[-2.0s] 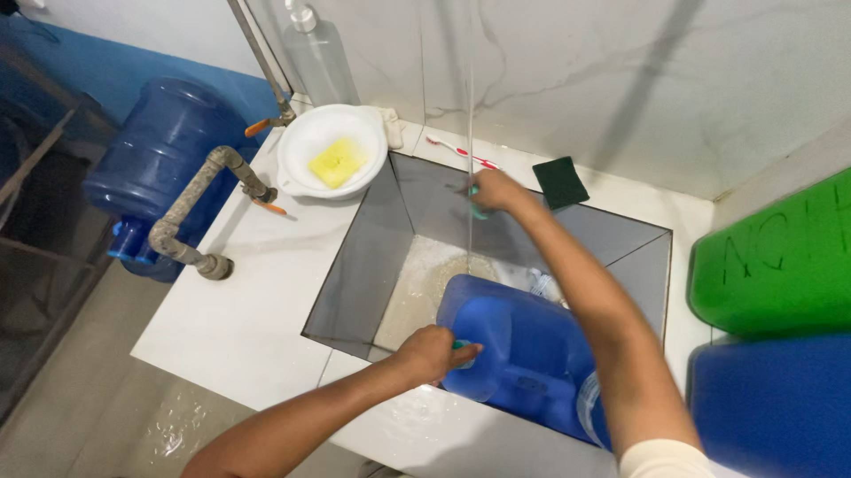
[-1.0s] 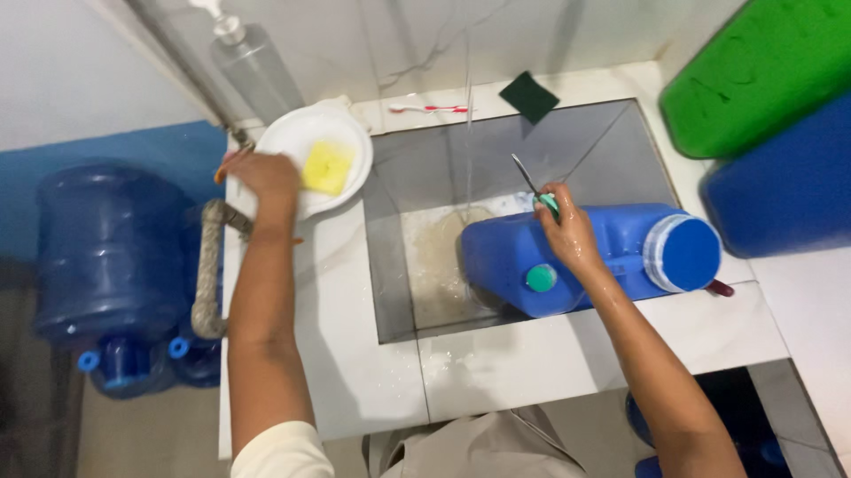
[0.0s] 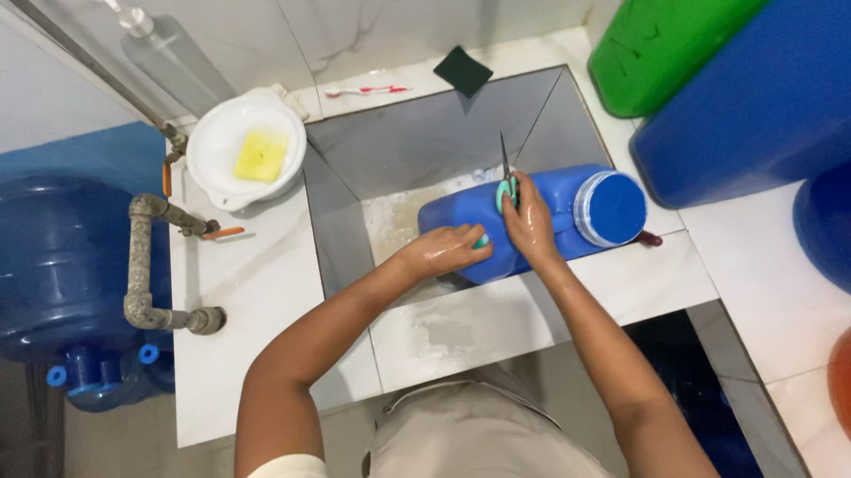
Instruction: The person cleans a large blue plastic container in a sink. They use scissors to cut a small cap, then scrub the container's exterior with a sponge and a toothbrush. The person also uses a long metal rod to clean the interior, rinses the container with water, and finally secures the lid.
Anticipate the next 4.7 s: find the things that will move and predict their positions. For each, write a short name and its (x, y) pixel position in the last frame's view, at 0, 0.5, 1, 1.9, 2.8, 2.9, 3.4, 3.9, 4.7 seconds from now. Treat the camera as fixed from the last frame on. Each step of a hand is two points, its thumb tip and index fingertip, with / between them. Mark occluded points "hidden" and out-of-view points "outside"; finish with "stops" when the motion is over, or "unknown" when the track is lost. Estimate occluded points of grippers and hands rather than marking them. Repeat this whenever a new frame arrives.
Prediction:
large blue plastic container: (525, 223) (538, 228) (544, 229) (538, 237) stops
scissors with mint green handles: (507, 181) (500, 185) (494, 183) (453, 275) (471, 264) (475, 253) (446, 245) (475, 193) (421, 171)
small green cap: (479, 240) (464, 244) (446, 230) (410, 226) (430, 230) (430, 231) (435, 236) (440, 243) hidden
short plastic seal strip: hidden hidden (455, 231) (410, 224) (431, 227) (431, 227) (442, 225) (452, 222) (414, 190)
left hand: (471, 257)/(488, 247) (465, 228)/(461, 263) (457, 214)/(455, 231) (418, 239)/(413, 225) (438, 240)/(432, 221) (440, 241)/(432, 223) (442, 254)/(441, 240) (445, 259)/(443, 246) (403, 209)/(407, 204)
right hand: (505, 195)/(515, 173) (498, 199)/(507, 175) (493, 200)/(510, 186) (461, 269)/(443, 288) (470, 269)/(460, 274) (462, 266)/(463, 249) (452, 252)/(449, 228) (463, 213)/(471, 187) (412, 176)/(424, 149)

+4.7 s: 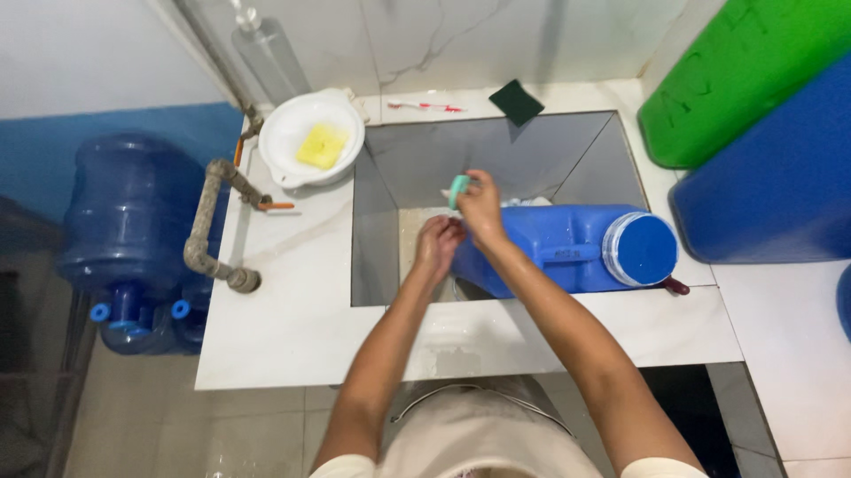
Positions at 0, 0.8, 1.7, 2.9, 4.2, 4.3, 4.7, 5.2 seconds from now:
large blue plastic container: (558, 250) (558, 250) (446, 263) (423, 272) (433, 271) (435, 271) (446, 267) (446, 261)
scissors with mint green handles: (459, 190) (511, 165) (536, 222) (440, 231) (452, 214) (456, 214) (535, 193) (526, 247)
small green cap: hidden (430, 241) (306, 264) stops
round blue lid: (645, 250) (645, 250) (495, 266) (480, 277) (478, 272) (478, 272) (478, 272) (486, 267)
long plastic seal strip: (610, 248) (610, 248) (610, 248) (482, 303) (440, 281) (460, 307) (533, 284) (597, 166)
left hand: (437, 223)/(441, 220) (419, 219)/(432, 233) (490, 245)/(476, 225) (453, 245)/(451, 244) (408, 284)/(412, 276) (415, 318)/(422, 312) (490, 347)/(489, 339) (467, 247)/(467, 235)
right hand: (450, 193)/(464, 171) (495, 182)/(504, 169) (533, 239)/(549, 224) (461, 242)/(455, 220) (465, 231)/(465, 210) (465, 229)/(466, 210) (536, 199)/(538, 179) (508, 252)/(524, 226)

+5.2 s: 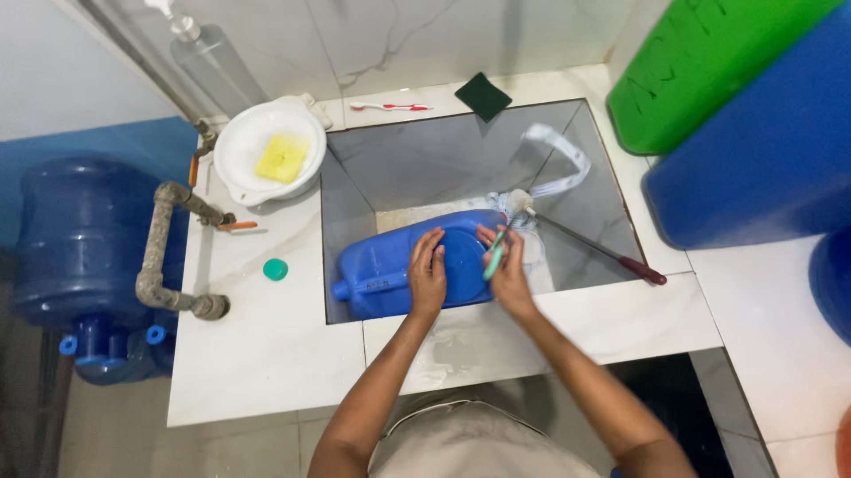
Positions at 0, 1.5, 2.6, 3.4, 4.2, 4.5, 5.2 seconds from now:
large blue plastic container: (419, 263) (417, 277) (411, 268) (429, 241) (437, 208) (442, 205) (414, 223)
scissors with mint green handles: (497, 250) (394, 237) (262, 254) stops
round blue lid: (461, 266) (457, 271) (264, 308) (251, 309) stops
yellow sponge: (282, 157) (282, 157) (266, 153) (459, 167) (492, 155) (485, 153) (399, 242)
left hand: (440, 247)/(440, 234) (442, 295)/(440, 297) (231, 312)/(227, 305) (424, 246)/(409, 237) (436, 193)/(416, 195) (440, 186)/(420, 195) (359, 219)/(346, 228)
right hand: (483, 251)/(498, 223) (394, 240)/(391, 247) (247, 161)/(266, 145) (461, 180)/(453, 163) (481, 160)/(498, 143) (480, 163)/(486, 145) (412, 251)/(403, 247)

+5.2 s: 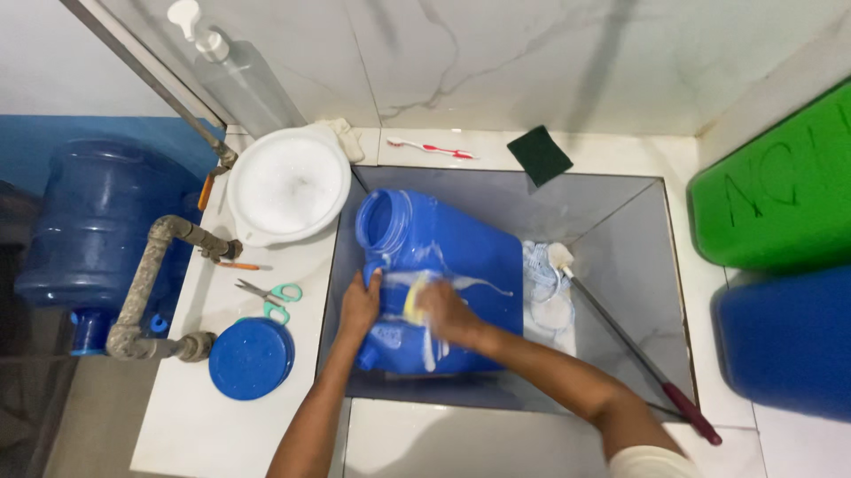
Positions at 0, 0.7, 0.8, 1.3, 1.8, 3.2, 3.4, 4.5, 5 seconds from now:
large blue plastic container: (439, 281) (427, 284) (427, 283) (433, 281) (481, 296) (460, 293) (457, 305) (438, 288) (441, 282)
yellow sponge: (418, 301) (492, 296) (438, 313) (467, 299) (508, 246) (518, 220) (489, 241) (525, 264) (523, 284)
left hand: (377, 269)/(363, 272) (362, 271)/(354, 278) (361, 271)/(356, 282) (370, 264)/(364, 278) (449, 267)/(443, 256) (462, 284)/(448, 260) (462, 308)/(455, 282) (373, 240)/(368, 241) (396, 232)/(385, 229)
right hand: (431, 313)/(421, 308) (482, 300)/(489, 280) (446, 330)/(448, 303) (453, 322)/(464, 296) (522, 251)/(510, 255) (526, 219)/(517, 214) (501, 232)/(492, 230) (495, 261)/(497, 258) (499, 275)/(503, 270)

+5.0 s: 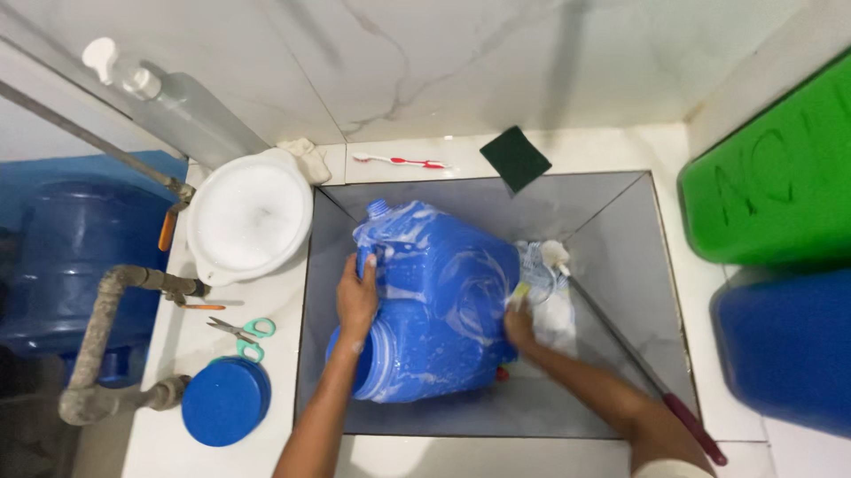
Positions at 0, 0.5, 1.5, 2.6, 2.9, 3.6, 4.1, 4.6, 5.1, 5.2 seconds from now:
large blue plastic container: (425, 305) (439, 297) (443, 343) (435, 309) (422, 300) (444, 314) (443, 329) (435, 355) (410, 367) (412, 369)
yellow sponge: (519, 295) (522, 293) (530, 287) (460, 248) (424, 344) (461, 221) (486, 266) (513, 265) (238, 220) (238, 220)
left hand: (372, 256)/(363, 252) (417, 246)/(397, 225) (428, 362)/(403, 329) (383, 297)/(372, 308) (359, 293)/(354, 315) (378, 327)/(371, 323) (386, 363)/(375, 342) (382, 378)/(371, 358) (381, 382)/(369, 366) (377, 387)/(364, 372)
right hand: (494, 284)/(499, 277) (419, 283)/(413, 267) (548, 294)/(535, 278) (460, 279)/(467, 260) (436, 348)/(439, 319) (482, 238)/(485, 223) (497, 256)/(497, 239) (513, 258)/(515, 262) (321, 177)/(323, 167) (389, 168)/(393, 165)

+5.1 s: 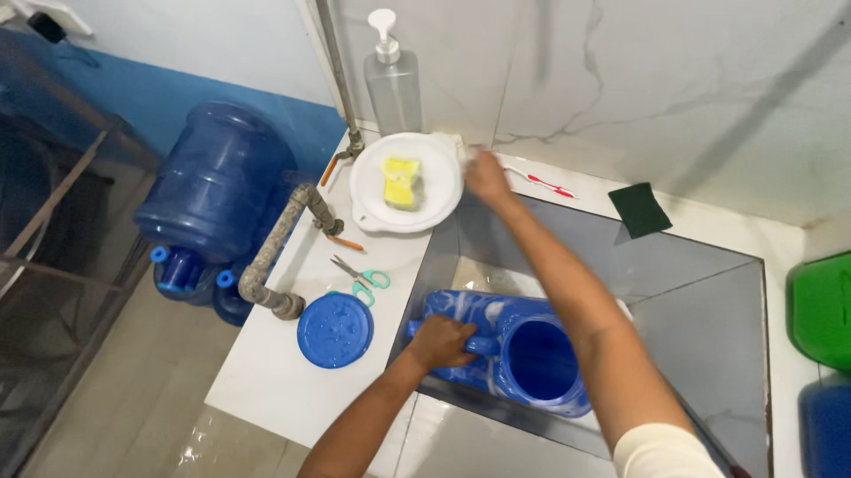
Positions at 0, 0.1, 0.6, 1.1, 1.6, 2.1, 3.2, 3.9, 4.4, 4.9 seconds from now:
large blue plastic container: (505, 352) (509, 353) (501, 353) (508, 351) (480, 300) (408, 272) (418, 268) (396, 294) (384, 272) (497, 297)
red and white toothbrush: (539, 181) (539, 181) (501, 190) (452, 191) (690, 268) (632, 337) (625, 317) (652, 355) (596, 335) (617, 218)
left hand: (474, 356)/(467, 338) (471, 358)/(463, 342) (471, 364)/(466, 346) (476, 354)/(474, 335) (353, 267)/(357, 248) (280, 229)/(276, 242) (299, 215)/(287, 231) (284, 244)/(282, 249) (280, 240)/(279, 234) (381, 292)/(379, 274)
right hand: (471, 167)/(475, 160) (524, 181)/(527, 179) (506, 192)/(516, 171) (476, 198)/(477, 195) (695, 290)/(689, 284) (674, 365)/(659, 336) (661, 337)/(644, 317) (668, 368)/(650, 358) (623, 361)/(611, 347) (638, 240)/(623, 219)

